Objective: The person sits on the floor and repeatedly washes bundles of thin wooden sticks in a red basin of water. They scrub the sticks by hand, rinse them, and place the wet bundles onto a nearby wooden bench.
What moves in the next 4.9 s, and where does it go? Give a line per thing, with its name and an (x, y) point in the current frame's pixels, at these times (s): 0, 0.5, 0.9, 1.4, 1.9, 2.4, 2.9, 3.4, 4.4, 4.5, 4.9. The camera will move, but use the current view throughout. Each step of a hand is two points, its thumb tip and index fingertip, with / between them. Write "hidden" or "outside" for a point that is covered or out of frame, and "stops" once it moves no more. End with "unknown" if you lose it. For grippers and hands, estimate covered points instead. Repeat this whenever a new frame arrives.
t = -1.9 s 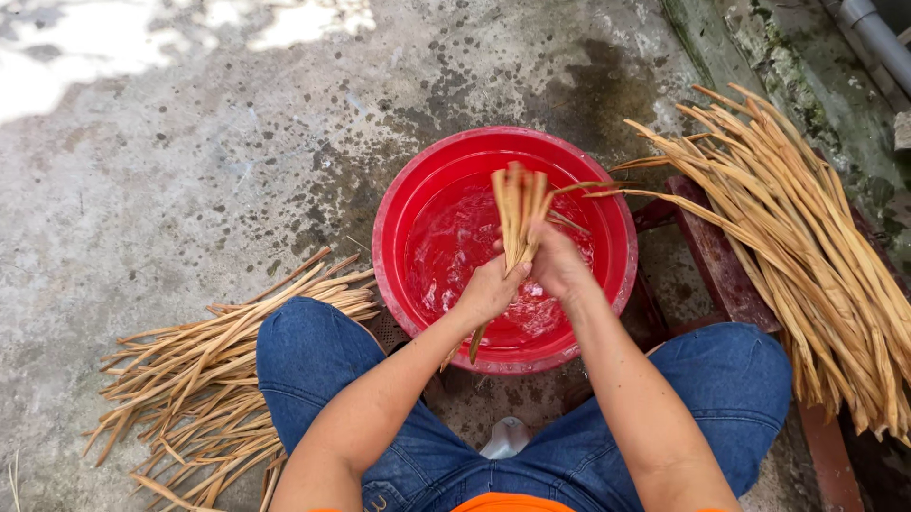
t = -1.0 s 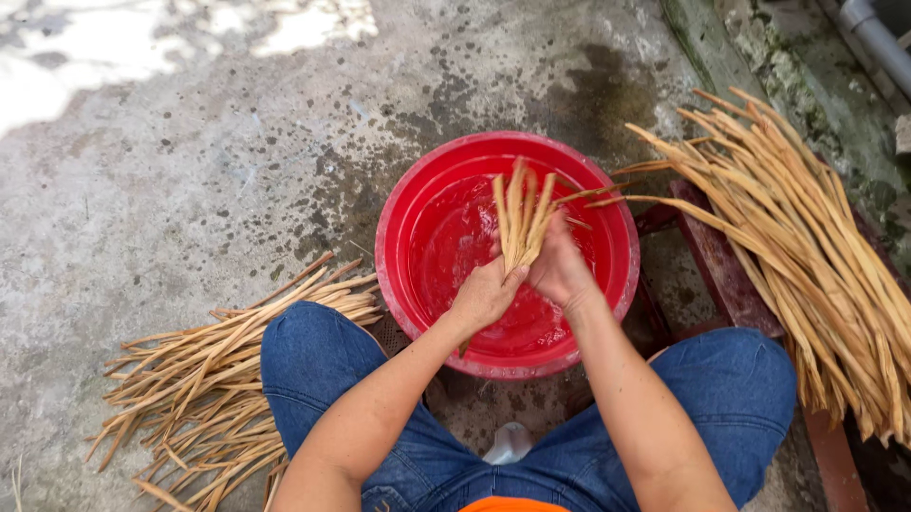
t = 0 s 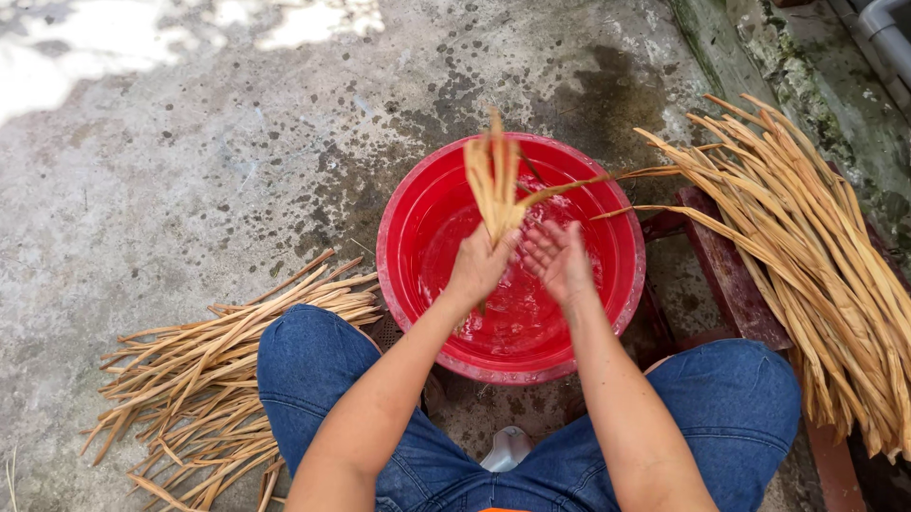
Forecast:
bundle of thin tan sticks: (498, 213) (482, 271) (488, 260) (509, 269) (518, 252) (521, 264) (503, 259) (495, 214) hidden hidden hidden
left hand: (514, 234)/(507, 230) (491, 326)/(481, 301) (480, 298)/(474, 301) (518, 317)/(512, 306) (524, 292)/(517, 261) (547, 327)/(552, 314) (527, 240)/(529, 249) (456, 142)/(458, 144) (374, 168)/(372, 151) (330, 216)/(313, 199) (345, 450)/(307, 386)
right hand: (576, 214)/(540, 217) (514, 288)/(518, 285) (492, 300)/(500, 284) (488, 307)/(508, 311) (509, 269)/(518, 261) (516, 284)/(513, 295) (503, 278)/(516, 259) (550, 278)/(562, 274) (819, 328)/(902, 302) (822, 318)/(909, 283) (727, 259)/(746, 230)

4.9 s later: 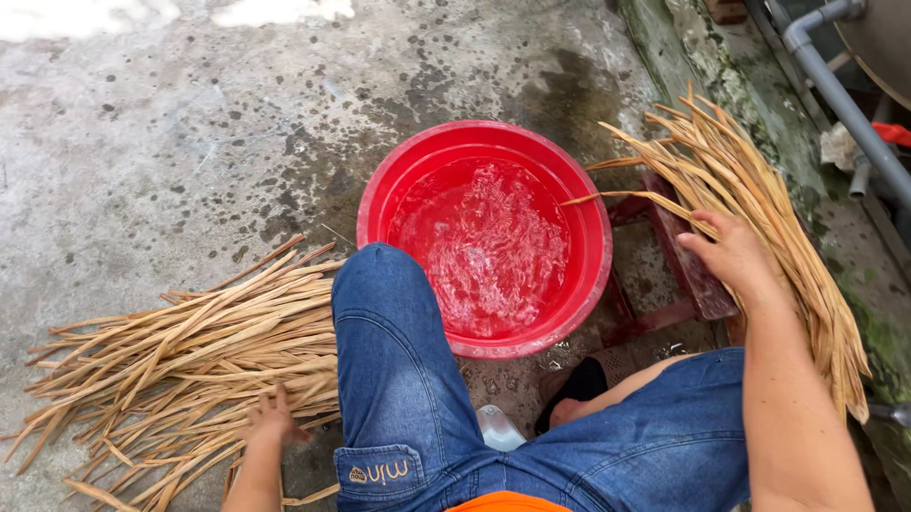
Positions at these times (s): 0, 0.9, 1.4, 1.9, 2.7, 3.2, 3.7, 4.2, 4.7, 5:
bundle of thin tan sticks: hidden (257, 372) (194, 285) (473, 178) (462, 216) (428, 234) (459, 242) (500, 205) (457, 220) (477, 201)
left hand: (318, 438)/(276, 374) (288, 374)/(275, 365) (212, 278)/(190, 275) (510, 176)/(502, 156) (452, 221)/(451, 175) (453, 232)/(450, 191) (481, 232)/(450, 243) (526, 196)/(528, 205) (400, 111)/(414, 125) (352, 87)/(380, 106)
right hand: (681, 241)/(695, 216) (609, 240)/(606, 220) (606, 242)/(603, 220) (604, 236)/(600, 222) (517, 218)/(553, 203) (456, 295)/(453, 276) (472, 256)/(470, 263) (505, 230)/(507, 224) (478, 277)/(490, 272) (508, 251)/(507, 253)

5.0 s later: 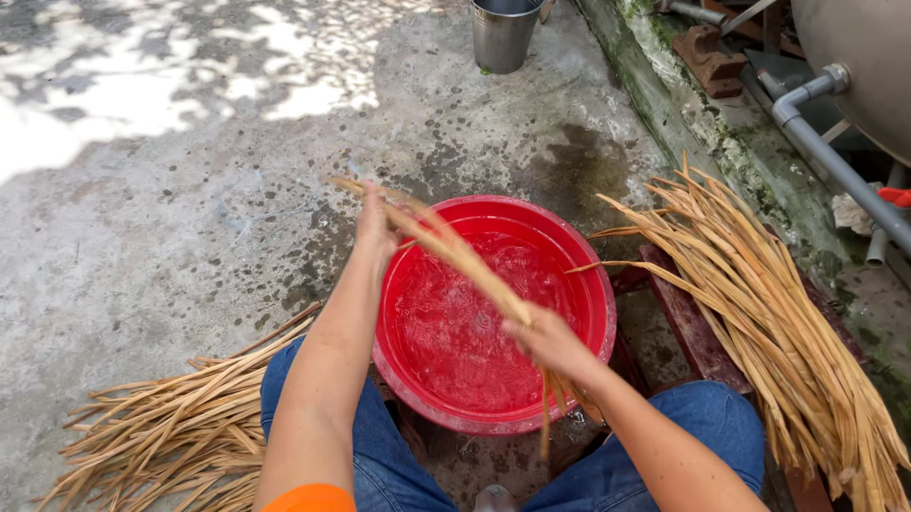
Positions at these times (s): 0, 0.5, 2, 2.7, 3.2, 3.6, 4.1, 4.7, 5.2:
bundle of thin tan sticks: (477, 273) (499, 289) (459, 280) (531, 286) (451, 300) (441, 281) (501, 310) (428, 290) (501, 293)
left hand: (362, 174)/(390, 187) (520, 271)/(524, 276) (441, 205)/(447, 211) (476, 234)/(469, 259) (440, 215)/(448, 223) (365, 173)/(389, 179) (518, 270)/(522, 276) (358, 173)/(375, 177) (518, 265)/(514, 262)
right hand: (506, 323)/(507, 325) (487, 305)/(486, 295) (470, 345)/(472, 327) (521, 318)/(518, 298) (458, 365)/(466, 342) (489, 363)/(482, 335) (483, 347)/(488, 315) (477, 366)/(482, 368) (494, 317)/(492, 320)

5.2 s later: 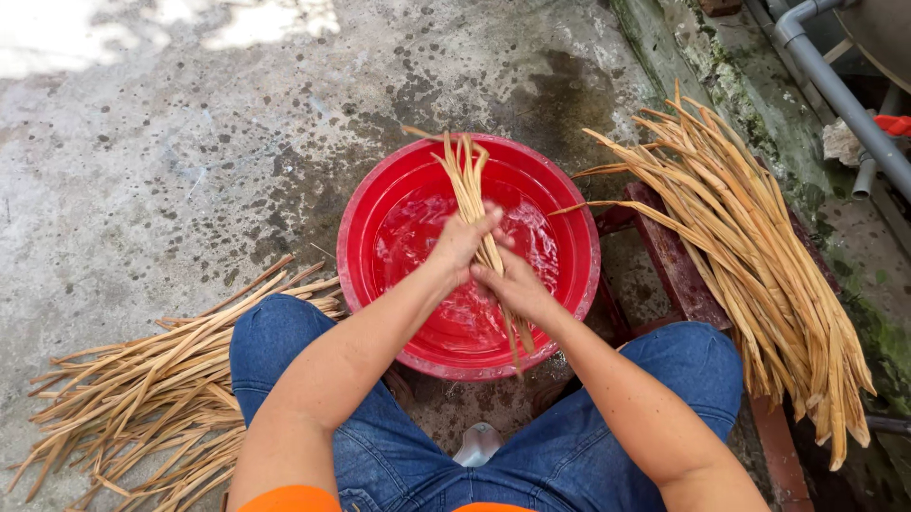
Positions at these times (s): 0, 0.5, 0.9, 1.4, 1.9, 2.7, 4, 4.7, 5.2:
bundle of thin tan sticks: (483, 239) (444, 175) (419, 160) (406, 184) (389, 180) (508, 242) (474, 153) (540, 219) (598, 233)
left hand: (500, 209)/(496, 205) (493, 181)/(463, 155) (452, 152)/(426, 123) (384, 134)/(381, 132) (401, 159)/(408, 172) (514, 273)/(497, 243) (335, 196)/(335, 196) (547, 244)/(523, 265) (512, 308)/(501, 302)
right hand: (476, 264)/(474, 267) (520, 214)/(487, 217) (507, 215)/(468, 230) (507, 246)/(504, 253) (593, 202)/(589, 191) (501, 224)/(490, 224) (843, 168)/(827, 151) (528, 193)/(523, 190) (671, 138)/(661, 143)

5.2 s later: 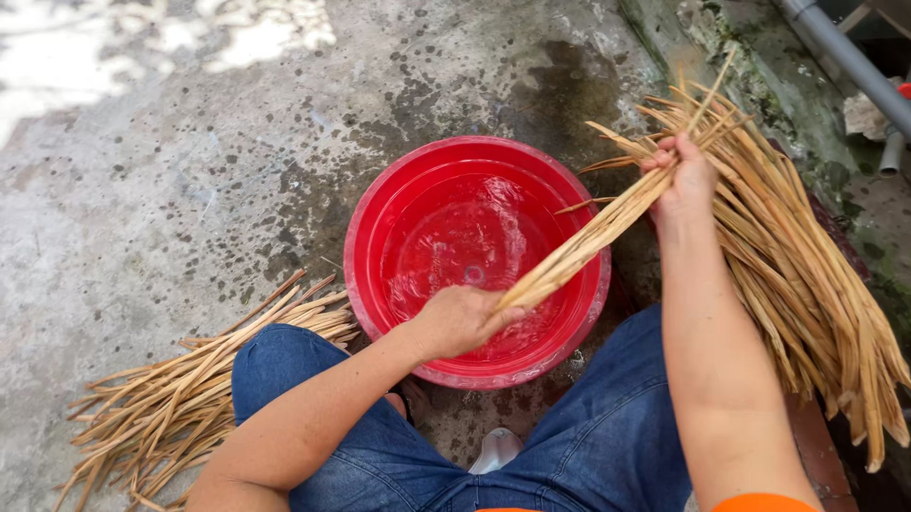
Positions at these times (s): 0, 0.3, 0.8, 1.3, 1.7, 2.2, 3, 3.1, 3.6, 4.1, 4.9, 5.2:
bundle of thin tan sticks: (605, 230) (466, 184) (527, 235) (543, 234) (533, 227) (540, 200) (448, 213) (449, 213) (451, 216) (439, 221) (396, 261) (422, 275)
left hand: (519, 314)/(509, 308) (458, 220)/(462, 232) (525, 290)/(517, 278) (529, 326)/(525, 297) (534, 291)/(533, 289) (482, 250)/(484, 247) (439, 176)/(450, 148) (440, 177)/(450, 151) (453, 186)/(450, 165) (422, 178)/(428, 176) (290, 132)/(305, 133) (353, 157)/(339, 164)
right hand: (676, 125)/(666, 131) (578, 151)/(571, 156) (520, 198)/(515, 198) (562, 156)/(562, 161) (542, 165)/(536, 158) (699, 129)/(656, 123) (495, 226)/(487, 219) (485, 236)/(479, 227) (484, 236)/(484, 242) (478, 249)/(471, 237) (474, 339)/(464, 326) (509, 322)/(499, 311)

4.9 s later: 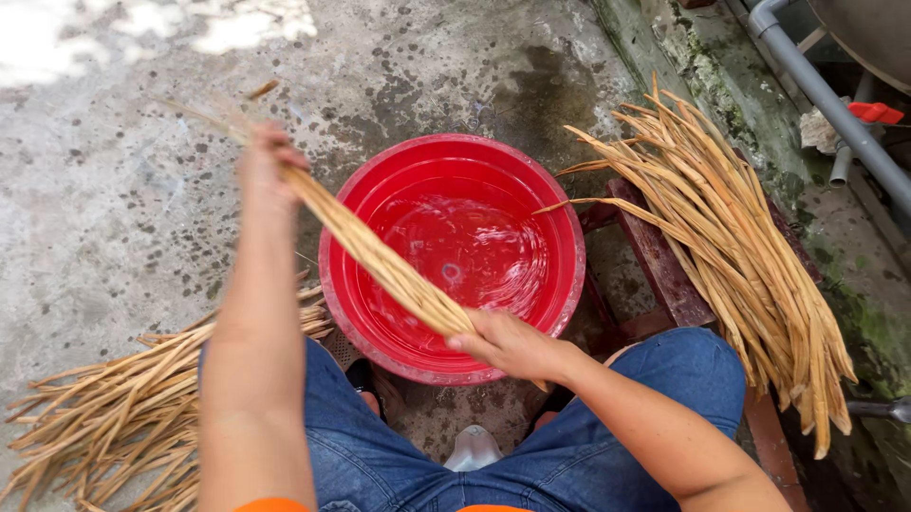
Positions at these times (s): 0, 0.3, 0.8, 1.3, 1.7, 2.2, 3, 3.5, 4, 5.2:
bundle of thin tan sticks: (373, 256) (399, 271) (457, 229) (431, 257) (482, 226) (585, 150) hidden hidden hidden hidden
left hand: (265, 120)/(281, 122) (331, 148)/(316, 155) (365, 184)/(342, 155) (411, 257)/(409, 215) (485, 246)/(499, 201) (421, 137)/(424, 134) (246, 217)/(219, 200) (311, 467)/(279, 414) (294, 397)/(287, 374) (203, 348)/(205, 343)
right hand: (451, 336)/(441, 323) (485, 320)/(476, 309) (472, 299)/(473, 290) (469, 335)/(479, 332) (501, 245)/(505, 239) (714, 227)/(711, 216) (805, 294)/(832, 266) (742, 215)/(751, 190) (651, 202)/(651, 181) (630, 218)/(623, 197)

